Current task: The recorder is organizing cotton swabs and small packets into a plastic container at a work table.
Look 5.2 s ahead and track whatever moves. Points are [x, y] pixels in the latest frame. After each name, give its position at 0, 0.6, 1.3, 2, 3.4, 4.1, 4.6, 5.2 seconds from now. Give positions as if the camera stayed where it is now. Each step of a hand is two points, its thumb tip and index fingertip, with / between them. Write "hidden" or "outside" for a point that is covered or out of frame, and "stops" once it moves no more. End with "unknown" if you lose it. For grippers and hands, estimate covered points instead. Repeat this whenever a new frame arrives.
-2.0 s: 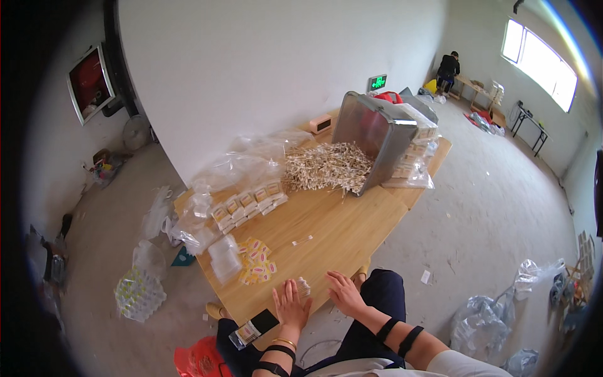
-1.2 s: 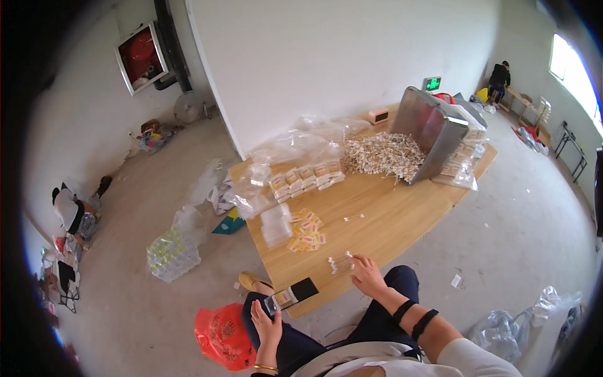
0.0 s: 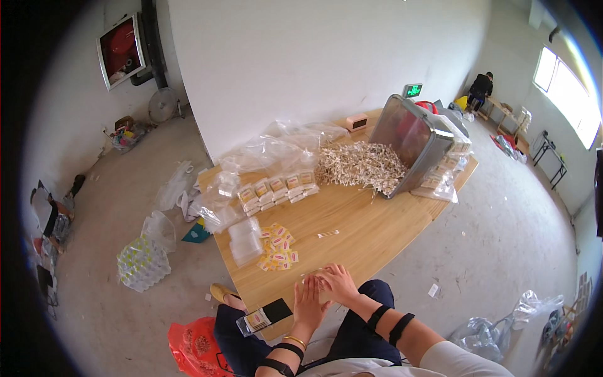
bunch of cotton swabs: [312, 277] [320, 283] hidden hidden [313, 288] [317, 287] [295, 301] [272, 314]
left hand: [332, 300]/[317, 278] [331, 302]/[319, 281] [323, 298]/[306, 279] [324, 296]/[308, 279] [291, 299]/[278, 284] [244, 311]/[235, 304] [240, 308]/[249, 321] [242, 307]/[251, 315]
right hand: [325, 282]/[319, 274] [333, 251]/[333, 250] [320, 296]/[321, 275] [317, 298]/[317, 277] [314, 298]/[318, 274] [317, 298]/[321, 273] unknown

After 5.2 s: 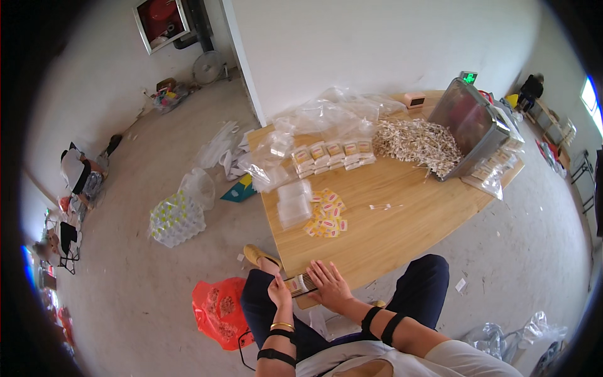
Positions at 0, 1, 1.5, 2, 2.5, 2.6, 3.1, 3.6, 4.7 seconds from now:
bunch of cotton swabs: hidden hidden hidden hidden hidden [405, 163] [399, 184] [388, 206] [363, 240]
pair of loose cotton swabs: [380, 206] [380, 206] [380, 206] [386, 210] [378, 224] [386, 223] [386, 223] hidden hidden
left hand: [276, 272]/[283, 280] [238, 278]/[244, 275] [362, 264]/[352, 243] [378, 237]/[371, 213] [374, 248]/[368, 225] [377, 246]/[372, 224] [377, 246]/[374, 225] [373, 255]/[371, 234] [377, 269]/[368, 244]
right hand: [309, 294]/[310, 268] [327, 265]/[332, 242] [388, 222]/[392, 208] [380, 220]/[380, 217] [400, 174]/[400, 168] [400, 168]/[400, 161] [396, 181]/[394, 177] [396, 221]/[404, 210] [363, 227]/[359, 224]

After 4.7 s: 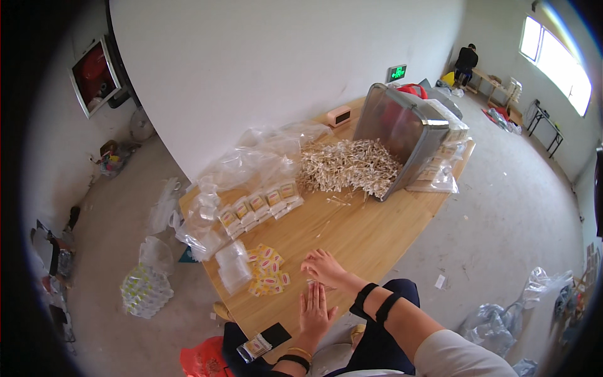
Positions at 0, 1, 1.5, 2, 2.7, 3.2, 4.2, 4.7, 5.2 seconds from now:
bunch of cotton swabs: [314, 283] [326, 284] [326, 287] [326, 290] [327, 287] [327, 285] [331, 287] [328, 289] [326, 291]
right hand: [310, 270]/[305, 268] [331, 274]/[326, 266] [344, 268]/[343, 261] [342, 269]/[342, 261] [342, 269]/[341, 262] [341, 269]/[342, 261] [336, 276]/[336, 268] [335, 263]/[336, 259] [337, 303]/[342, 275]

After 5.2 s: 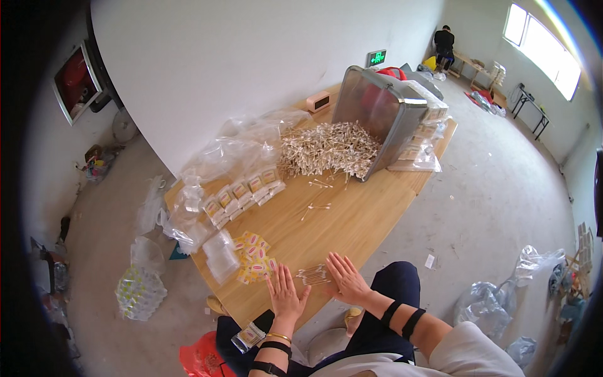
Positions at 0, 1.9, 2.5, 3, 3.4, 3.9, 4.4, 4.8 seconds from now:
bunch of cotton swabs: [314, 275] [266, 322] [268, 322] hidden hidden hidden hidden hidden
bunch of cotton swabs: hidden hidden hidden hidden hidden hidden [328, 180] [319, 200]
left hand: [311, 286]/[286, 266] [235, 323]/[247, 325] [230, 326]/[244, 330] [235, 325]/[242, 326] [272, 303]/[257, 294] [300, 294]/[287, 279] [305, 295]/[295, 279] [300, 300]/[291, 282]
right hand: [326, 287]/[328, 258] [278, 327]/[264, 308] [274, 330]/[267, 302] [271, 334]/[259, 306] [340, 249]/[344, 234] [319, 188]/[320, 181] [324, 183]/[326, 173] [328, 214]/[330, 199]

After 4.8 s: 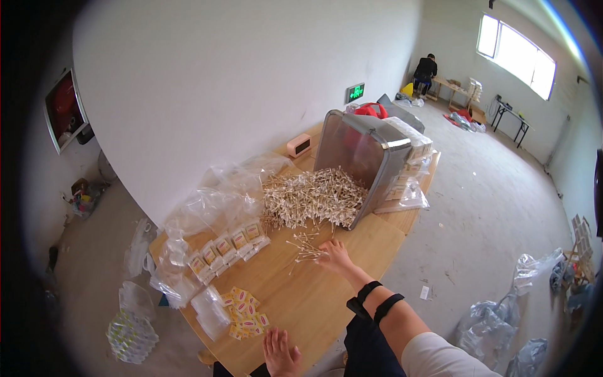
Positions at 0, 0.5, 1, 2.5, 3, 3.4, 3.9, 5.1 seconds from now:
bunch of cotton swabs: [307, 249] [301, 247] [288, 295] [297, 299] [294, 301] [294, 301] [289, 302] [297, 310]
left hand: [297, 350]/[285, 333] [299, 349]/[287, 333] [301, 347]/[289, 332] [299, 328]/[281, 314] [291, 348]/[278, 337] [300, 344]/[290, 335] [285, 320]/[268, 302] [290, 324]/[286, 309]
right hand: [317, 262]/[318, 247] [303, 256]/[304, 235] [295, 302]/[288, 297] [326, 294]/[323, 282] [328, 288]/[326, 276] [330, 292]/[328, 280] [310, 303]/[314, 284] [310, 311]/[308, 307]

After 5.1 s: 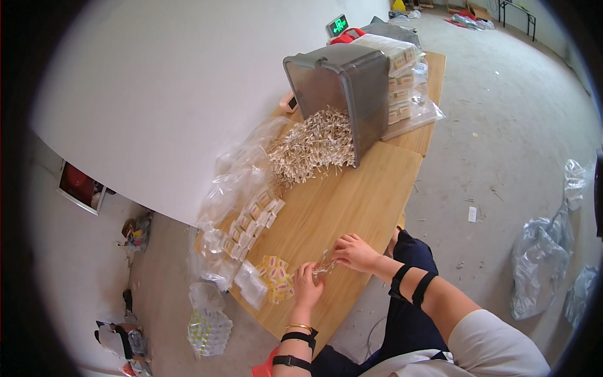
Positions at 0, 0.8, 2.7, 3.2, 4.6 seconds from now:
bunch of cotton swabs: [324, 264] [319, 266] [329, 271] [327, 274] [337, 281]
left hand: [323, 280]/[316, 265] [324, 296]/[319, 297] [330, 284]/[315, 272] [330, 284]/[314, 269] [352, 292]/[324, 278]
right hand: [337, 263]/[334, 259] [337, 262]/[335, 259] [339, 254]/[331, 248] [348, 254]/[339, 244] [342, 255]/[337, 247]

